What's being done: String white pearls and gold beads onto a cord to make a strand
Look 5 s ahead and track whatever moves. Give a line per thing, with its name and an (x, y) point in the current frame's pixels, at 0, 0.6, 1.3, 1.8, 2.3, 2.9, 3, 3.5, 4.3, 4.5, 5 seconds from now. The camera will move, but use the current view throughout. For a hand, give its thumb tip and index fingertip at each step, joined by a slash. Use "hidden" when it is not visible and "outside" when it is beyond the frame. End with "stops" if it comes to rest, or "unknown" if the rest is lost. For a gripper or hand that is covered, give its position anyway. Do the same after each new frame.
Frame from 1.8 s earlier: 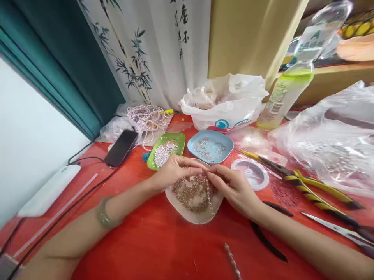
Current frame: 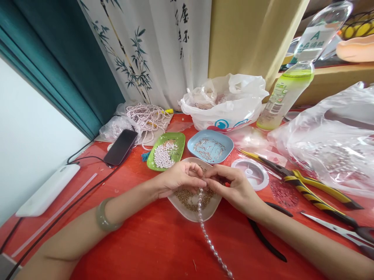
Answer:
pearl and gold bead strand: (205, 233) (203, 234) (203, 165) (197, 144) (199, 150) (194, 164) (193, 167) (203, 178) (201, 181) stops
left hand: (208, 186)/(202, 178) (206, 186)/(207, 185) (188, 140)/(183, 141) (176, 114)/(174, 112) (184, 124)/(184, 119) (195, 132)/(192, 126) (198, 139)/(200, 139) (215, 167)/(220, 165) (216, 166)/(217, 167) (217, 167)/(217, 166) (217, 168)/(214, 166)
right hand: (206, 180)/(205, 185) (206, 178)/(206, 185) (211, 175)/(201, 186) (219, 157)/(207, 166) (218, 173)/(213, 175) (217, 170)/(220, 178) (217, 166)/(220, 177) (216, 165)/(219, 175) (229, 170)/(227, 172) (228, 168)/(226, 171) (225, 167)/(225, 174)

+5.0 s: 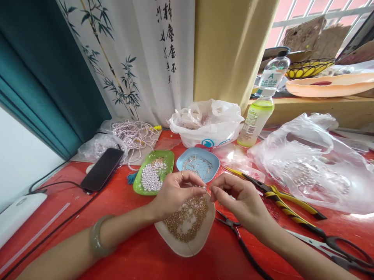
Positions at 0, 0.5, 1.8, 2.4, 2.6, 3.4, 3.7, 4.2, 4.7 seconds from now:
left hand: (206, 192)/(203, 189) (206, 192)/(203, 189) (208, 193)/(203, 191) (204, 186)/(204, 181) (202, 184)/(204, 183) (203, 188)/(205, 186) (202, 187)/(207, 182) (205, 189)/(208, 186) (204, 190)/(209, 185)
right hand: (212, 189)/(213, 197) (212, 189)/(213, 200) (217, 192)/(211, 198) (212, 184)/(210, 193) (212, 184)/(208, 191) (211, 188)/(206, 192) (210, 187)/(205, 191) (210, 190)/(205, 194) (207, 188)/(204, 196)

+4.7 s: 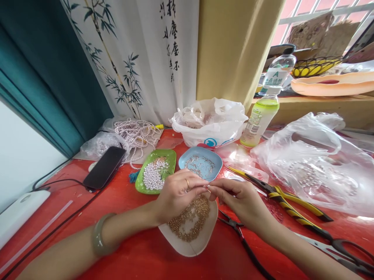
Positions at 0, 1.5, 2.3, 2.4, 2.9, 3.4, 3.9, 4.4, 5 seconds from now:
pearl and gold bead strand: (198, 201) (259, 199) outside (357, 237) (237, 156) (208, 158) (205, 158) (207, 159) (209, 160)
left hand: (207, 190)/(212, 185) (275, 164)/(258, 151) outside/(371, 185) (370, 155)/(364, 163) (223, 104)/(221, 110) (199, 125)/(195, 127) (192, 127)/(189, 128) stops
right hand: (210, 188)/(207, 195) (279, 150)/(255, 147) unknown

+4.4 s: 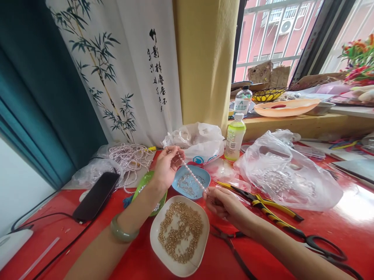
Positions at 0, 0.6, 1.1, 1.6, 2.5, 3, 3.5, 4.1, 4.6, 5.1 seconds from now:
pearl and gold bead strand: (193, 175) (196, 176) (197, 175) (199, 175) (201, 177) (203, 178) (204, 179) (206, 179) (208, 181) (211, 184)
left hand: (177, 148)/(176, 150) (177, 150)/(177, 151) (179, 151)/(178, 151) (181, 152)/(179, 152) (187, 153)/(184, 155) (187, 154)/(185, 155) (190, 155)/(187, 157) (194, 157)/(191, 160) (198, 160)/(194, 163) (202, 163)/(197, 165)
right hand: (207, 192)/(207, 201) (211, 188)/(220, 201) (213, 189)/(218, 199) (215, 186)/(212, 196) (214, 188)/(219, 199) (215, 186)/(222, 200) (214, 186)/(220, 200) (216, 188)/(218, 197) (217, 190)/(214, 195) (218, 188)/(213, 194)

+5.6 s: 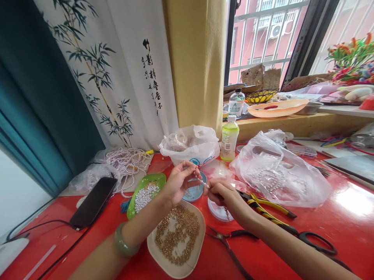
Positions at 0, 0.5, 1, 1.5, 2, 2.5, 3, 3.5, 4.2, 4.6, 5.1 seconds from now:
pearl and gold bead strand: (206, 185) (228, 211) (231, 216) (234, 218) (241, 219) (252, 224) (252, 226) (230, 217) (212, 217) (205, 218) (201, 221)
left hand: (198, 167)/(194, 169) (201, 169)/(196, 172) (202, 170)/(197, 174) (205, 170)/(201, 177) (207, 172)/(202, 178) (206, 173)/(203, 179) (209, 175)/(204, 182) (208, 179)/(207, 183) (193, 185)/(197, 179) (157, 190)/(159, 190) (157, 190)/(158, 189)
right hand: (211, 190)/(207, 196) (210, 189)/(208, 196) (208, 187)/(207, 197) (208, 187)/(209, 196) (208, 185)/(211, 197) (212, 186)/(217, 197) (210, 185)/(219, 199) (210, 175)/(205, 179) (205, 179)/(204, 178) (195, 190)/(196, 191) (188, 197)/(192, 206)

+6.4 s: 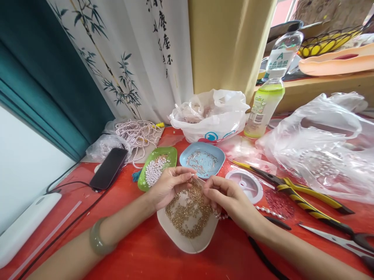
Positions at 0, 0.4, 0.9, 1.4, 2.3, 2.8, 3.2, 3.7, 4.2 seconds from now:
pearl and gold bead strand: (225, 217) (224, 217) (224, 217) (223, 217) (225, 213) (225, 214) (259, 208) stops
single white pearl: (193, 176) (193, 175) (193, 176) (197, 181) (202, 183) (201, 184) (201, 187) (201, 189) (200, 191)
left hand: (194, 175)/(195, 172) (193, 176)/(193, 173) (193, 177)/(193, 174) (198, 182)/(194, 177) (181, 187)/(181, 190) (184, 187)/(183, 191) (188, 184)/(188, 185) (193, 182)/(190, 180) (192, 184)/(189, 179)
right hand: (205, 193)/(208, 198) (205, 192)/(208, 198) (205, 193)/(208, 199) (202, 189)/(205, 197) (202, 184)/(205, 195) (201, 186)/(204, 195) (202, 191)/(204, 199) (204, 196)/(205, 202) (205, 197)/(204, 204)

